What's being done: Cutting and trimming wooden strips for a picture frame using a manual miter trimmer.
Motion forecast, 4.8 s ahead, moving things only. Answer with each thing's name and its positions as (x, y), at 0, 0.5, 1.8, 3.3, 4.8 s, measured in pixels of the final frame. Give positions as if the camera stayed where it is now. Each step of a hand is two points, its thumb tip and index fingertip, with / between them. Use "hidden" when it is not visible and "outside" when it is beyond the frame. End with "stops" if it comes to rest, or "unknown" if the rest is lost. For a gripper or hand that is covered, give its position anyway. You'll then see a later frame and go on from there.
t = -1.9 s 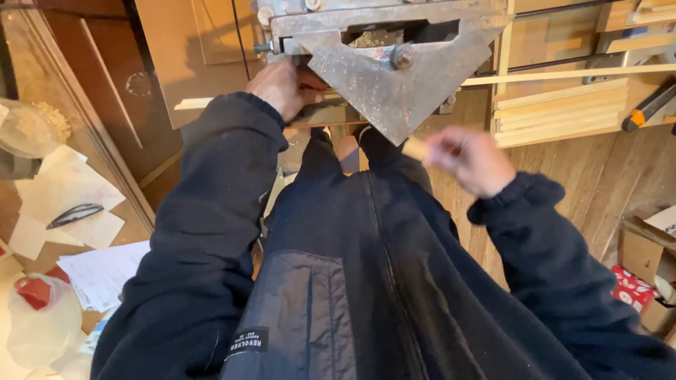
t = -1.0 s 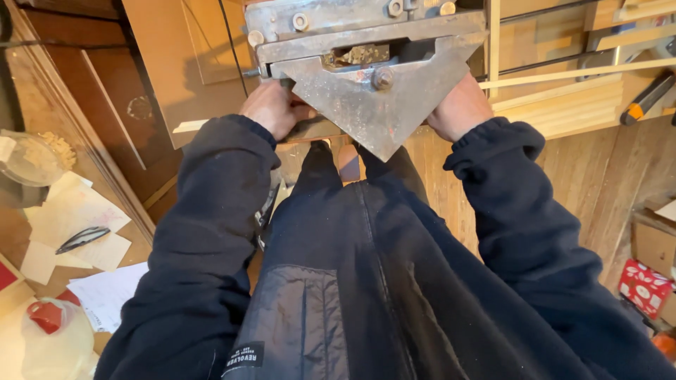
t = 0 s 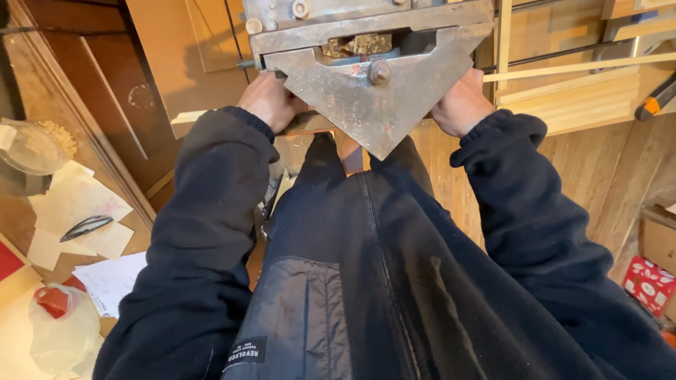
short mitered wooden template strip: (190, 116) (188, 116) (317, 101) (316, 101) (317, 110)
right hand: (426, 94)/(414, 77) (424, 92)/(413, 78) (408, 96)/(408, 73) (415, 93)/(414, 77) (410, 102)/(421, 88)

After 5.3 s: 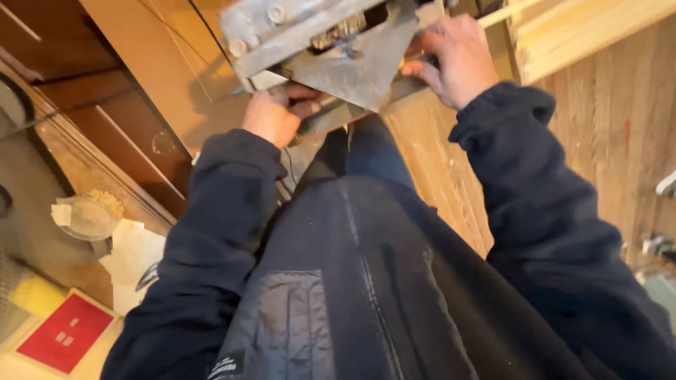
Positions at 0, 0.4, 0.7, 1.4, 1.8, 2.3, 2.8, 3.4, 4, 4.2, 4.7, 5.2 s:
long pale wooden molding strip: (507, 12) (521, 7) (496, 16) outside outside outside outside outside outside outside outside outside
short mitered wooden template strip: (330, 100) (323, 105) (324, 103) (313, 102) stops
small pencil stub: (402, 64) hidden hidden hidden hidden hidden hidden hidden (499, 55) hidden hidden hidden
left hand: (315, 106)/(315, 94) (311, 112)/(309, 101) (309, 110)/(308, 98) (300, 110)/(299, 101) (303, 109)/(300, 99) stops
right hand: (407, 79)/(419, 62) (410, 60)/(406, 33) (402, 65)/(406, 37) (417, 62)/(417, 40) (465, 35)/(462, 22) (480, 19)/(486, 10) (478, 21)/(483, 11) (480, 14)/(481, 6) (475, 55)/(472, 60) (371, 150)/(366, 112) (337, 116)/(337, 75) (341, 106)/(345, 81)

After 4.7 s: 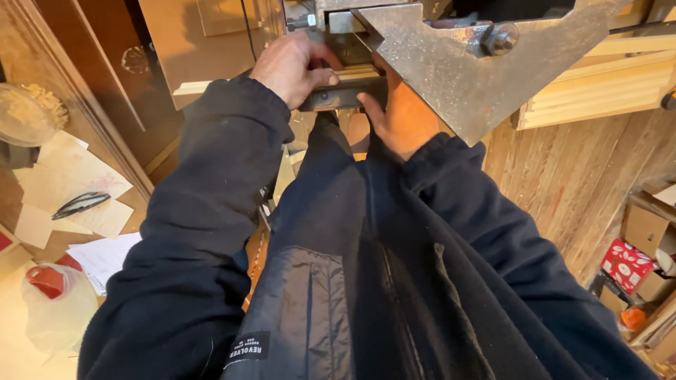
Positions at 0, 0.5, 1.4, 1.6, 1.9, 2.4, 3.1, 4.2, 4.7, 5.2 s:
long pale wooden molding strip: (623, 45) (632, 42) (633, 44) (637, 41) (639, 45) (639, 44) (517, 92) (448, 122) (541, 89) (570, 53)
short mitered wooden template strip: (344, 74) (345, 74) (345, 72) (344, 73) (340, 77) (337, 77) (269, 88) (269, 92) (314, 87) (306, 82)
left hand: (333, 78)/(331, 66) (333, 76)/(332, 67) (332, 77)/(332, 65) (331, 76)/(332, 64) (333, 77)/(332, 65) (330, 79)/(330, 67) (175, 104)/(171, 99) (168, 100)/(156, 89) (298, 82)/(304, 71) (298, 84)/(301, 76)
right hand: (362, 97)/(380, 52) (368, 88)/(382, 62) (345, 164)/(344, 141) (336, 150)/(338, 110) (333, 114)/(360, 55) (337, 113)/(358, 59) (321, 118)/(335, 66) (326, 129)/(336, 77) (326, 124)/(337, 75) (307, 122)/(324, 70)

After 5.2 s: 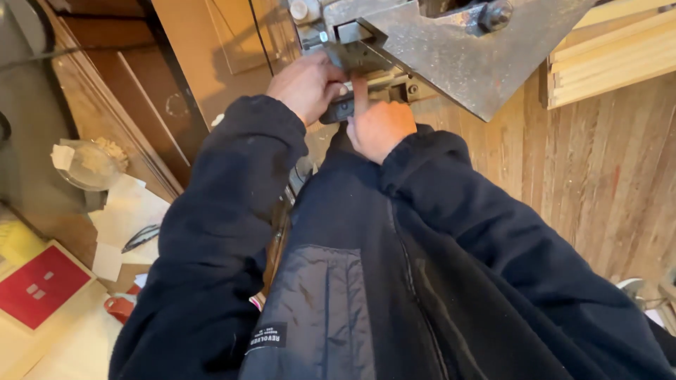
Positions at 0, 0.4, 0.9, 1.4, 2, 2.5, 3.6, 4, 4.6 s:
long pale wooden molding strip: (618, 9) (623, 5) (630, 1) hidden hidden (575, 19) (572, 21) (570, 24) (561, 25)
short mitered wooden template strip: (349, 88) (335, 92) (333, 92) (332, 93) (336, 87) (338, 91) (342, 90) stops
left hand: (342, 90)/(343, 83) (305, 103)/(311, 93) (288, 106)/(304, 93) (291, 104)/(305, 93) (288, 101)/(304, 90) (289, 103)/(306, 92) (291, 104)/(306, 92) (294, 102)/(307, 92) (314, 100)/(304, 107)
right hand: (352, 126)/(363, 74) (352, 128)/(359, 75) (352, 122)/(365, 73) (340, 118)/(368, 66) (342, 115)/(366, 76) (343, 118)/(370, 72) (345, 118)/(375, 67) (345, 118)/(373, 74) (346, 121)/(373, 74)

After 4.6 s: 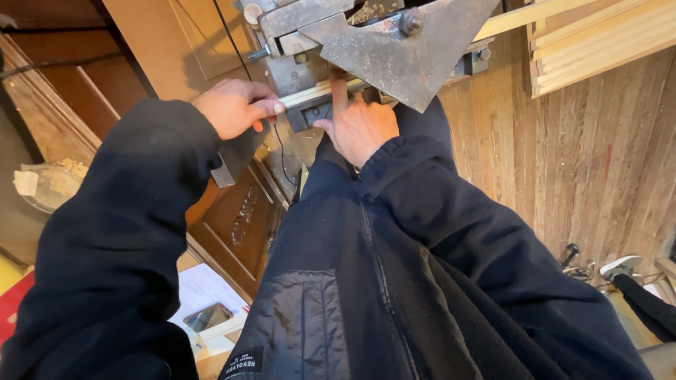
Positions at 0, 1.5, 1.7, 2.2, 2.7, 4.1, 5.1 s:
long pale wooden molding strip: (533, 13) (543, 15) (548, 14) (526, 17) (481, 27) outside outside
short mitered wooden strip: hidden hidden hidden hidden hidden (294, 206) (407, 199)
short mitered wooden template strip: (315, 93) (314, 94) (313, 95) (311, 92) (310, 89) (297, 195) (398, 185)
small pencil stub: hidden hidden hidden hidden hidden (394, 150) (472, 188)
left hand: (282, 106)/(275, 113) (286, 107)/(275, 116) (285, 107)/(273, 111) (285, 105)/(275, 108) (283, 107)/(272, 110) (284, 213)/(292, 220) (388, 212)/(401, 218)
right hand: (319, 125)/(342, 74) (322, 126)/(345, 73) (323, 124)/(346, 70) (322, 123)/(346, 73) (320, 124)/(345, 77) (405, 154)/(408, 145) (468, 189)/(472, 181)

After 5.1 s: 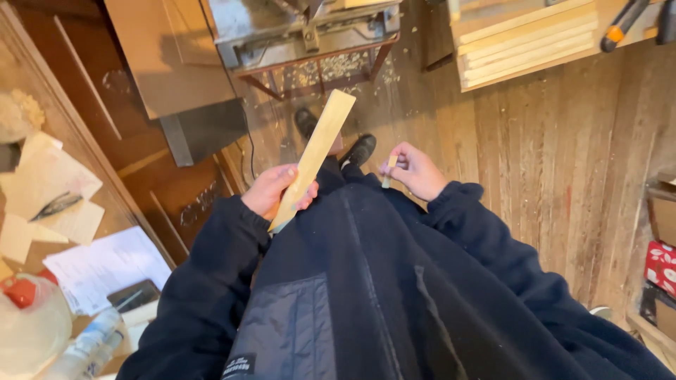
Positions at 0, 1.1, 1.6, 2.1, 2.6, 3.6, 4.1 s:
long pale wooden molding strip: (561, 9) (561, 9) (561, 9) (561, 9) (561, 9) (590, 8) (628, 3)
short mitered wooden strip: (314, 158) (421, 81) (455, 75) (448, 90) (374, 130) (400, 49) (422, 5)
short mitered wooden template strip: (316, 156) (616, 6) (539, 61) (511, 66) stops
small pencil stub: (390, 169) (673, 1) (572, 59) outside (486, 18) hidden hidden
left hand: (292, 167)/(309, 180) (420, 105)/(417, 111) (457, 95)/(450, 102) (460, 102)/(443, 99) (376, 142)/(372, 134) (377, 62)/(381, 19) (393, 10)/outside
right hand: (386, 169)/(390, 162) outside (563, 47)/(552, 60) outside (466, 27)/(479, 28) (445, 11)/outside outside

